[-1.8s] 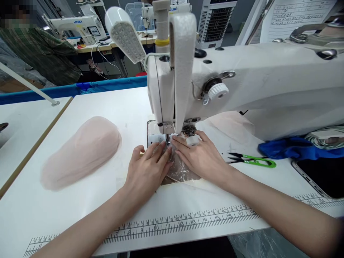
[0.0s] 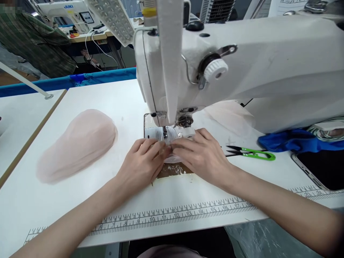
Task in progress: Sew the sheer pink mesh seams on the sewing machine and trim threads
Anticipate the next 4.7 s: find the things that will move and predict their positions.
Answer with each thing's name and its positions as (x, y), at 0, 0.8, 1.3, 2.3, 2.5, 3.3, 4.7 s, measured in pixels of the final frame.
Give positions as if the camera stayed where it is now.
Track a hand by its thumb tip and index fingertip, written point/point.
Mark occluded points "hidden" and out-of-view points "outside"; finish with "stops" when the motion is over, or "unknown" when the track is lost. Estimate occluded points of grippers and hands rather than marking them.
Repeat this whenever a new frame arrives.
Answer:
sheer pink mesh piece: (171, 149) (169, 143) (167, 144) (167, 141) (167, 142) (172, 150) (168, 144)
left hand: (163, 156)/(170, 151) (160, 148)/(168, 142) (161, 153)/(167, 148) (160, 145)/(165, 140) unknown
right hand: (178, 148)/(177, 154) (180, 141)/(172, 146) (175, 150)/(169, 147) (174, 143)/(170, 141) (174, 142)/(171, 141) (182, 138)/(181, 141) (182, 144)/(172, 140)

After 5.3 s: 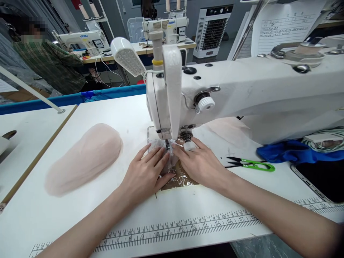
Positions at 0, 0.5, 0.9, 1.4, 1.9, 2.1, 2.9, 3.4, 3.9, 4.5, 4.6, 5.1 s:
sheer pink mesh piece: (170, 155) (167, 157) (169, 153) (168, 152) (168, 151) (167, 151) (165, 151) (164, 148) (163, 144) (149, 203) (139, 256) (76, 230)
left hand: (173, 172)/(170, 154) (164, 162)/(167, 153) (169, 151)/(166, 151) (165, 167)/(172, 159) (165, 167)/(171, 158) (165, 165)/(171, 157) (167, 170)/(171, 162) (165, 163)/(168, 153) (163, 157)/(166, 146) (132, 206)/(132, 217) (118, 212)/(122, 217) (42, 210)/(52, 213)
right hand: (184, 155)/(173, 152) (176, 153)/(172, 156) (174, 148)/(176, 152) (180, 160)/(173, 164) (180, 160)/(172, 163) (180, 159)/(172, 161) (175, 164)/(171, 160) (173, 158)/(170, 153) (175, 155)/(173, 152) (158, 208)/(150, 187) (140, 221)/(142, 220) (101, 193)/(113, 196)

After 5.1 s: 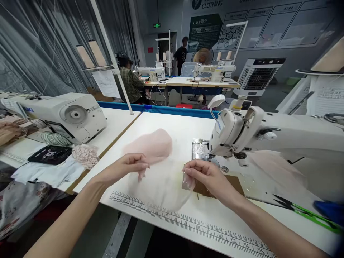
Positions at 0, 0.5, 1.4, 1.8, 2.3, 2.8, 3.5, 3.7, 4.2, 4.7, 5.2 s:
sheer pink mesh piece: (162, 185) (152, 147) (148, 149) stops
sheer pink mesh piece: (274, 171) (274, 171) (274, 171) (274, 171) (278, 170) (275, 169) (258, 219) (249, 218) (232, 222) (215, 225) (221, 216)
left hand: (149, 164)/(147, 170) (152, 130)/(150, 133) (148, 137)/(152, 131) (235, 196)/(240, 195) (245, 198)/(251, 197) (245, 198)/(251, 198) (249, 200)/(240, 209) (254, 196)/(232, 210) (254, 184)/(234, 211) (223, 196)/(215, 225) (228, 191)/(210, 186)
right hand: (185, 168)/(185, 175) (171, 133)/(169, 135) (205, 175)/(198, 171) (310, 197)/(288, 181) (306, 177)/(295, 173) (307, 172)/(289, 166) (263, 185)/(258, 186) (262, 182)/(257, 184) (250, 209)/(240, 199) (240, 219)/(219, 195) (223, 196)/(222, 197)

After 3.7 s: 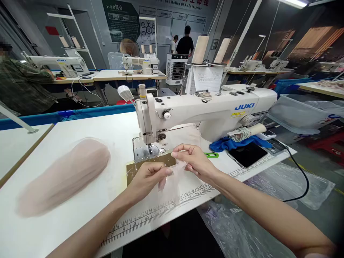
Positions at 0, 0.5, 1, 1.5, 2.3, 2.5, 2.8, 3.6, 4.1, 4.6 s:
sheer pink mesh piece: (175, 183) (163, 196) (153, 207) (160, 194) (157, 186) (155, 186) (156, 187) (157, 185) (156, 184) (159, 187)
left hand: (170, 167)/(160, 186) (164, 158)/(155, 189) (147, 182)/(147, 211) (157, 172)/(146, 175) (148, 164)/(151, 165) (146, 163)/(150, 163) (149, 164)/(151, 164) (148, 163)/(152, 163) (149, 163)/(148, 162) (150, 167)/(153, 166)
right hand: (172, 152)/(174, 155) (170, 177)/(166, 173) (163, 191)/(152, 180) (155, 179)/(157, 178) (151, 163)/(155, 165) (152, 162)/(153, 166) (154, 159)/(154, 164) (154, 162)/(153, 163) (157, 160)/(153, 161) (161, 165)/(159, 167)

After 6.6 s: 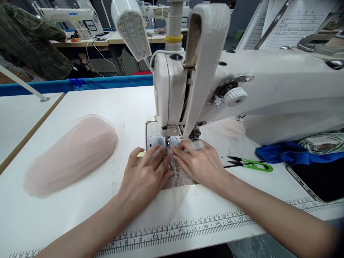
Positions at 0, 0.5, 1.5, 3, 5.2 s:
sheer pink mesh piece: (177, 183) (176, 182) (174, 171) (170, 177) (178, 160)
left hand: (171, 166)/(173, 154) (171, 165)/(173, 152) (172, 181)/(170, 169) (172, 171)/(169, 152) unknown
right hand: (177, 154)/(174, 147) (177, 153)/(173, 146) (183, 153)/(177, 152) (168, 143)/(169, 143) (178, 184)/(172, 178)

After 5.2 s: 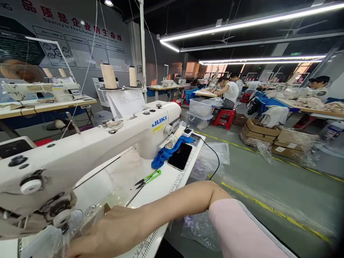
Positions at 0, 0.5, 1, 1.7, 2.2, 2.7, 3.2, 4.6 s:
sheer pink mesh piece: (73, 237) (79, 232) (76, 252) (70, 255) (67, 251) (63, 247) (60, 237) (61, 234)
right hand: outside (96, 228)/(92, 224) (102, 242)/(93, 227) (88, 243)/(84, 250) unknown

